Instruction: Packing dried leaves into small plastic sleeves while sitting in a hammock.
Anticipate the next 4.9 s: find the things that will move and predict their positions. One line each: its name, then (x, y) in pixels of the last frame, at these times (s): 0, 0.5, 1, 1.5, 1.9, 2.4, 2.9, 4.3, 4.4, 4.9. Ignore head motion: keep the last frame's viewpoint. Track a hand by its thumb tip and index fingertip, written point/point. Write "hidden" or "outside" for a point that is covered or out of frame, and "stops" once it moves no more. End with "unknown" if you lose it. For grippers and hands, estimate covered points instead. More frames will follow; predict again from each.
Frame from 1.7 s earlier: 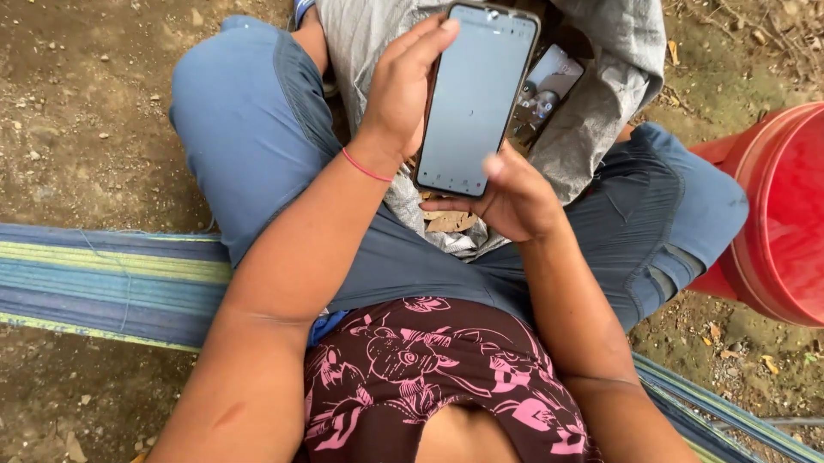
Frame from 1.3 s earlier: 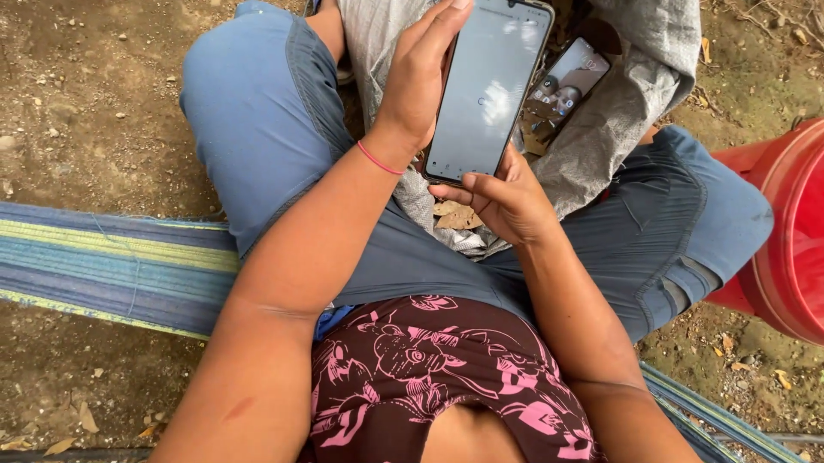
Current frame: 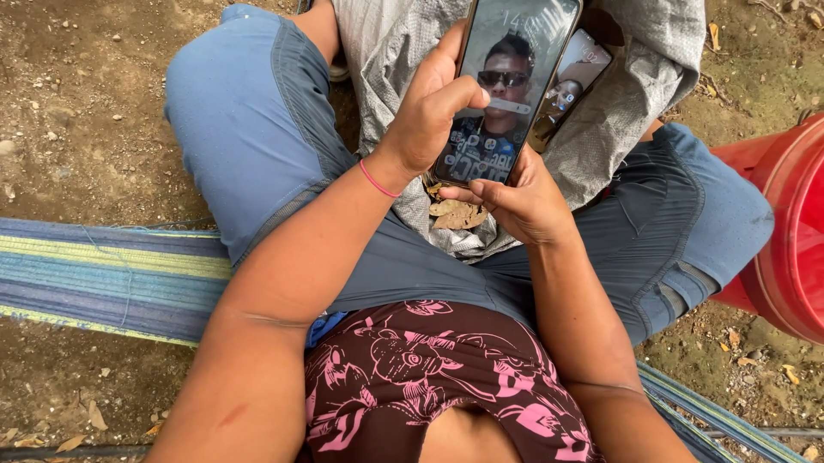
black smartphone: (506, 87) (508, 85) (507, 87) (493, 93) (495, 95) (490, 94) (534, 81) (538, 85) stops
left hand: (481, 91)/(509, 38) (498, 79)/(515, 31) (510, 62)/(519, 25) (481, 35)/(512, 20) (470, 27)/(476, 69) (489, 45)/(498, 38) (514, 131)/(529, 41) (503, 138)/(518, 27) (502, 134)/(528, 33) (498, 128)/(539, 44)
right hand: (473, 185)/(471, 131) (479, 180)/(477, 135) (475, 180)/(472, 137) (468, 183)/(467, 134) (468, 181)/(461, 136) (470, 187)/(457, 143) (511, 163)/(501, 116) (511, 170)/(501, 120) (513, 169)/(505, 120) (527, 158)/(502, 114)

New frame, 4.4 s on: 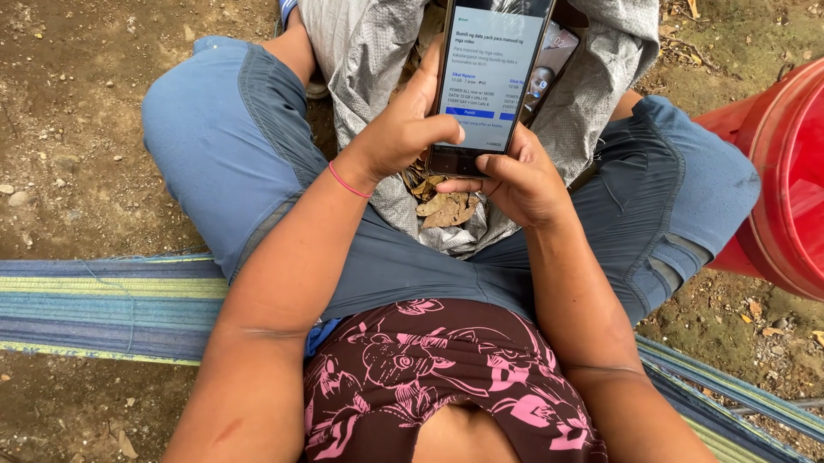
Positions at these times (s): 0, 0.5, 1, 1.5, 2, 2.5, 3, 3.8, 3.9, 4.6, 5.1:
black smartphone: (491, 75) (492, 77) (491, 77) (493, 76) (449, 94) stops
left hand: (461, 128)/(473, 27) (455, 122)/(482, 36) (454, 126)/(485, 42) (462, 125)/(488, 34) (424, 32)/(429, 45) (400, 18)/(383, 69) (410, 38)/(405, 67) (417, 30)/(430, 47) (419, 30)/(441, 39) (407, 35)/(398, 69) (406, 30)/(401, 71)
right hand: (479, 160)/(468, 114) (493, 148)/(466, 109) (488, 163)/(465, 120) (482, 162)/(462, 119) (456, 172)/(436, 129) (455, 169)/(433, 135) (454, 172)/(429, 140) (451, 172)/(428, 141) (453, 171)/(430, 140) (450, 175)/(427, 145) (452, 173)/(430, 139)

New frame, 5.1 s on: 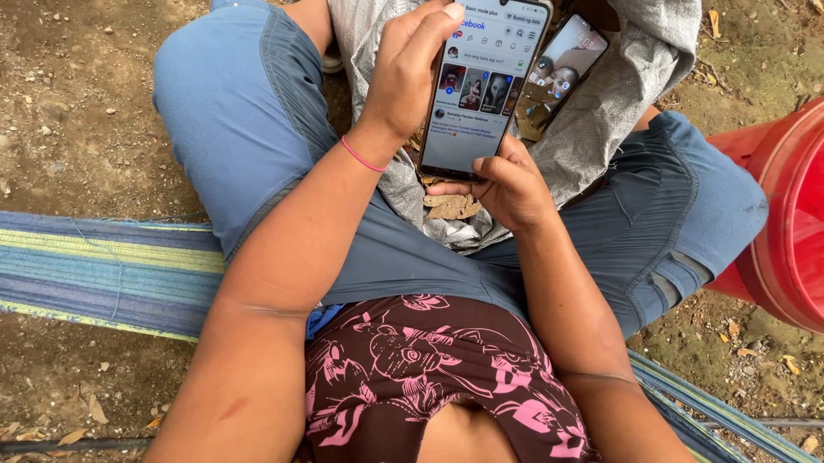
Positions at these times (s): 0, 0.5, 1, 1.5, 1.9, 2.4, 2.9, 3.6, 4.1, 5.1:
black smartphone: (484, 86) (479, 87) (487, 82) (481, 83) (477, 86) (472, 90) (491, 84) (761, 155) (760, 244) (756, 240)
left hand: (456, 7)/(443, 51) outside/(446, 57) (467, 10)/(500, 13) (458, 20)/outside (455, 12)/outside (444, 3)/(456, 35) (464, 5)/outside (523, 82)/(557, 88) (531, 93)/(560, 115) (534, 97)/(552, 110)
right hand: (474, 166)/(453, 128) (470, 168)/(448, 129) (464, 165)/(456, 131) (435, 170)/(462, 122) (450, 175)/(453, 120) (448, 175)/(448, 129) (485, 145)/(470, 113) (794, 205)/(716, 141) (762, 290)/(745, 270) outside

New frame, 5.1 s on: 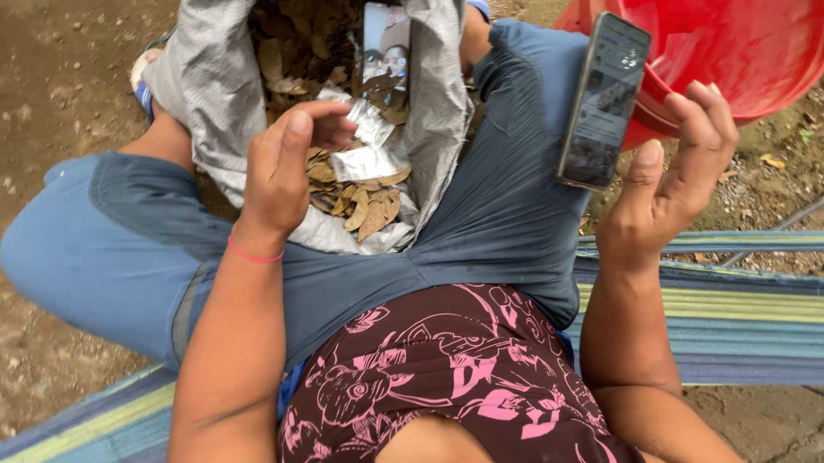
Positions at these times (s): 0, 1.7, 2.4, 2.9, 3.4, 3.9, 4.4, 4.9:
black smartphone: (603, 100) (603, 100) (295, 59) (290, 1) (270, 29) stops
small clear plastic sleeve: (366, 122) (366, 122) (366, 122) (366, 122) (366, 122) (328, 106) (349, 116) (363, 147)
left hand: (301, 117)/(347, 110) (337, 123)/(360, 132) (254, 105)/(283, 91) (264, 115)/(284, 107) (227, 98)/(248, 87) (282, 114)/(290, 102) (332, 119)/(338, 129) (334, 121)/(347, 144)
right hand: (659, 145)/(671, 98) (637, 102)/(725, 59) (321, 101)/(341, 49) (289, 23)/outside (335, 54)/(328, 55) (345, 105)/(353, 116) (319, 104)/(322, 90) (335, 85)/(372, 124)

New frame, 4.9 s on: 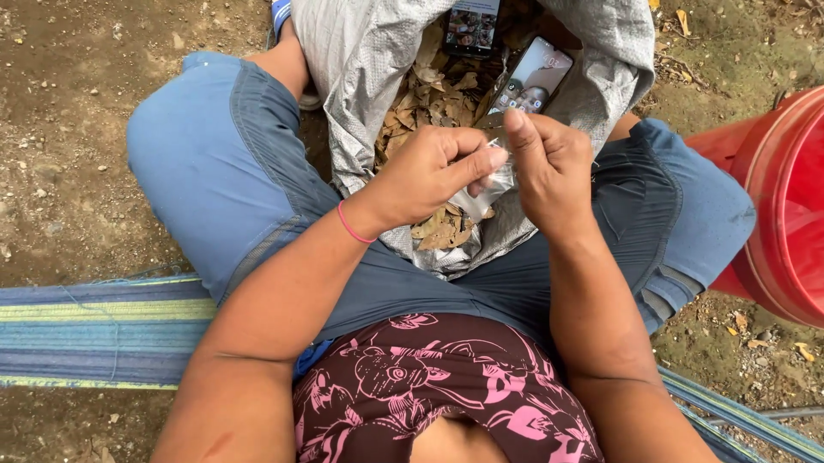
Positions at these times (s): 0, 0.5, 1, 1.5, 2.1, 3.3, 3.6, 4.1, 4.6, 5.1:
small clear plastic sleeve: (489, 177) (498, 197) (501, 316) (508, 254) (498, 258) (497, 250) (492, 228) (370, 77) (442, 112) (468, 108)
left hand: (502, 157)/(498, 181) (495, 203)/(490, 197) (496, 279)/(503, 282) (484, 239)/(487, 239) (478, 242)/(477, 242) (477, 234)/(477, 235) (474, 223)/(478, 219) (418, 98)/(412, 102) (462, 136)/(460, 132) (484, 138)/(477, 139)
right hand: (508, 117)/(519, 168) (519, 201)/(519, 195) (569, 257)/(544, 262) (487, 64)/(491, 10) (486, 62)/(471, 28) (494, 61)/(479, 7) (503, 48)/outside (443, 139)/(454, 145) (524, 87)/(526, 85) (549, 77)/(524, 64)

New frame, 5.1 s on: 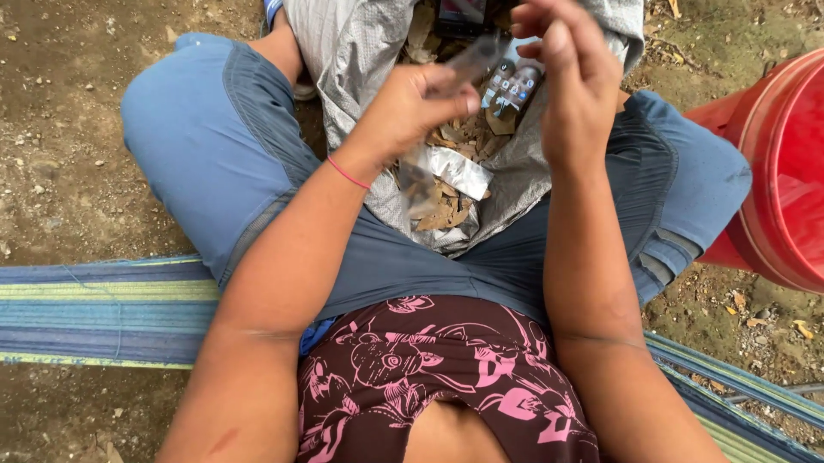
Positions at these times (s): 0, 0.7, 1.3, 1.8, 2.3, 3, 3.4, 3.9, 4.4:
small clear plastic sleeve: (463, 68) (441, 45) (461, 56) (458, 68) (471, 97) (469, 84) (495, 104) (492, 89) (496, 90)
small bunch of dried leaves: (507, 53) (493, 56) (485, 83) (561, 28) (533, 58) (519, 45) (583, 13) (574, 57) (576, 55)
left hand: (481, 102)/(474, 104) (460, 84)/(453, 62) (472, 89)/(465, 89) (469, 102)/(469, 79) (494, 131)/(483, 128) (481, 90)/(455, 105) (497, 108)/(480, 123) (501, 127)/(500, 127) (504, 137)/(505, 134)
right hand: (543, 31)/(518, 21) (473, 79)/(481, 96) (464, 110)/(465, 112) (533, 46)/(533, 37) (504, 67)/(513, 61) (495, 55)/(508, 86) (572, 16)/(566, 19) (537, 65)/(546, 60) (541, 67)/(548, 64)

